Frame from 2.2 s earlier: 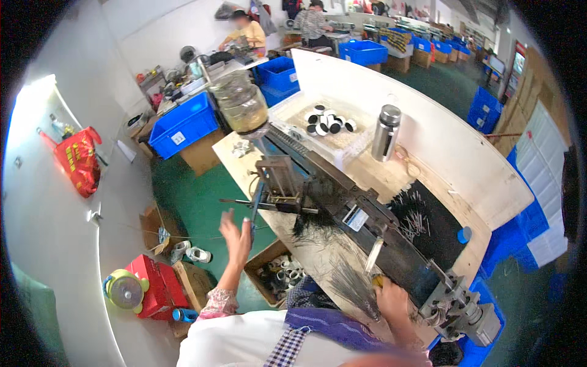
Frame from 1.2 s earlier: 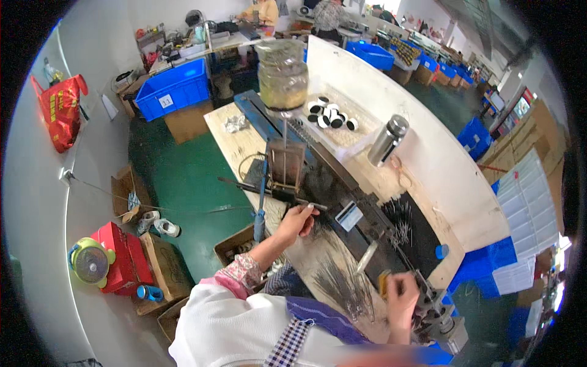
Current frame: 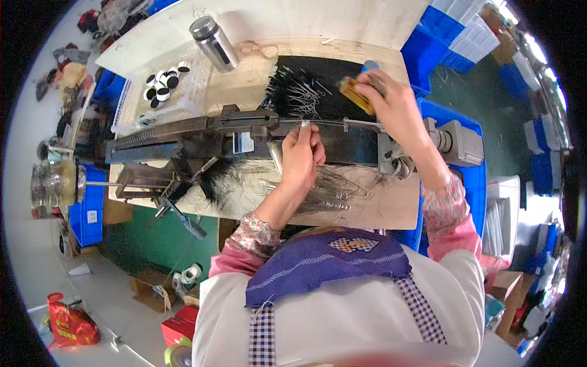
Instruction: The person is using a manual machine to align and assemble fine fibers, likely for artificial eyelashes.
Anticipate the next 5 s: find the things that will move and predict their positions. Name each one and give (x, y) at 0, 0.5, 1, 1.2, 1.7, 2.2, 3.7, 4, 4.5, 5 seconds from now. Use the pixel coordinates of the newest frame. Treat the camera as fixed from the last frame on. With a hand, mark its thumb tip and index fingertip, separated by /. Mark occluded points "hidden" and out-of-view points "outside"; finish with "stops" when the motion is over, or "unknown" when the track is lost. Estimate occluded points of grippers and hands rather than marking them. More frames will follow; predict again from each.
small yellow grooved holder: (356, 95) (298, 120) (308, 118) (307, 122) (297, 121) (299, 121) (298, 129) (336, 140) stops
small flat grey metal plate: (377, 84) (350, 91) (323, 98) (313, 102) (299, 114) (299, 106) hidden (347, 191) (365, 187) (385, 157)
blue-handled lever: (194, 228) (194, 228) (194, 228) (194, 228) (194, 228) (194, 228) (194, 228) (194, 228) (156, 252) (191, 234)
thin looped metal wire: hidden hidden hidden hidden hidden hidden hidden hidden (346, 191) (349, 172)
left hand: (309, 122)/(318, 130) (305, 125)/(314, 132) (278, 117)/(323, 110) (271, 123)/(323, 114) (261, 124)/(307, 113) (259, 124)/(302, 115) (275, 124)/(298, 128) (321, 156)/(332, 148) (162, 242)/(139, 243) (334, 202)/(321, 173)
right hand: (353, 86)/(355, 81) (314, 116)/(305, 110) (314, 102)/(309, 98) (328, 110)/(312, 93) (313, 114)/(310, 110) (312, 106)/(305, 100) (325, 146)/(321, 128) (354, 195)/(354, 188) (361, 192)/(359, 182) (366, 157)/(361, 151)

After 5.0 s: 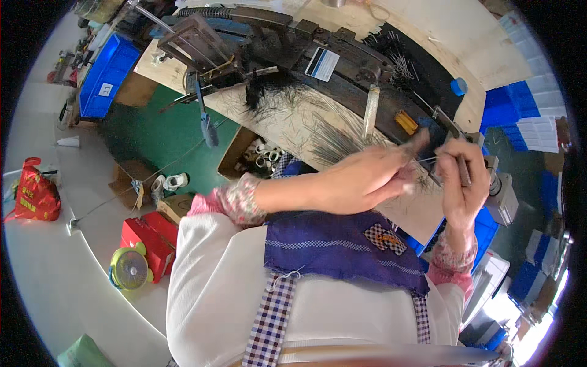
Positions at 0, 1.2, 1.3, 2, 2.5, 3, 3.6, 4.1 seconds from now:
small yellow grooved holder: (405, 121) (405, 121) (405, 121) (405, 121) (402, 130) (398, 138) (458, 170) (403, 79)
small flat grey metal plate: (463, 170) hidden hidden hidden hidden hidden (476, 173) hidden
silver clamp handle: (371, 112) (371, 112) (371, 112) (348, 66) (358, 102) stops
thin looped metal wire: (426, 160) (422, 110) (424, 109) (396, 73) hidden hidden (398, 85) hidden
left hand: (397, 179)/(401, 142) (420, 117)/(411, 116) (420, 114)/(411, 112) (338, 38)/(375, 65) (315, 95)/(311, 107) (248, 82)/(260, 88) (416, 102)/(414, 116) (397, 85)/(400, 98)
right hand: (446, 157)/(446, 149) (433, 100)/(438, 98) (434, 114)/(439, 112) (391, 78)/(393, 74) (402, 110)/(398, 98) (406, 139)/(413, 134) (468, 159)/(469, 159) (412, 81)/(409, 72)

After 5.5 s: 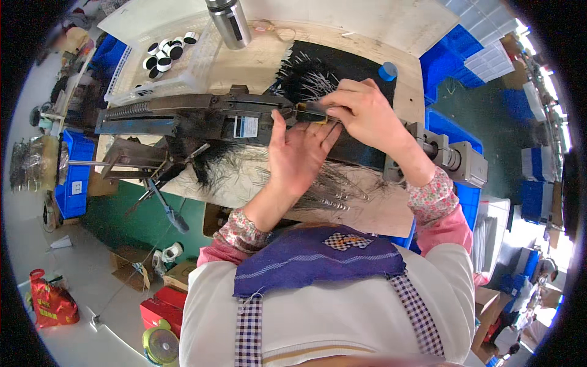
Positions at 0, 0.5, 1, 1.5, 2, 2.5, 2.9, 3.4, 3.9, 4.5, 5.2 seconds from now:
small yellow grooved holder: (312, 114) (311, 115) (312, 115) (311, 117) (313, 116) (306, 108) (316, 119) (332, 141) stops
small flat grey metal plate: (316, 107) (314, 101) (312, 104) (317, 107) (316, 107) (336, 142) (347, 165) (357, 187) (383, 195) (415, 204) hidden
blue-handled lever: (178, 221) (178, 221) (178, 221) (178, 221) (178, 221) (178, 221) (178, 221) (178, 221) (151, 224) (169, 231) (169, 231)
silver clamp handle: (287, 155) (287, 155) (287, 155) (287, 155) (287, 155) (287, 155) (287, 155) (287, 155) (287, 155) (287, 155) (261, 138)
left hand: (271, 109)/(324, 108) (268, 113)/(317, 112) (270, 108)/(319, 111) (269, 114)/(314, 113) (271, 110)/(315, 109) (263, 115)/(308, 114) (292, 118)/(309, 120) (284, 209)/(287, 179) (160, 218)/(138, 220) (335, 200)/(334, 185) (250, 146)/(258, 154)
right hand: (334, 110)/(328, 105) (329, 103)/(323, 97) (332, 108)/(325, 100) (333, 110)/(325, 100) (332, 110)/(327, 102) (328, 126)/(331, 117) (343, 145)/(343, 130) (358, 190)/(359, 182) (370, 191)/(375, 190) (391, 193)/(389, 177) (348, 124)/(346, 120)

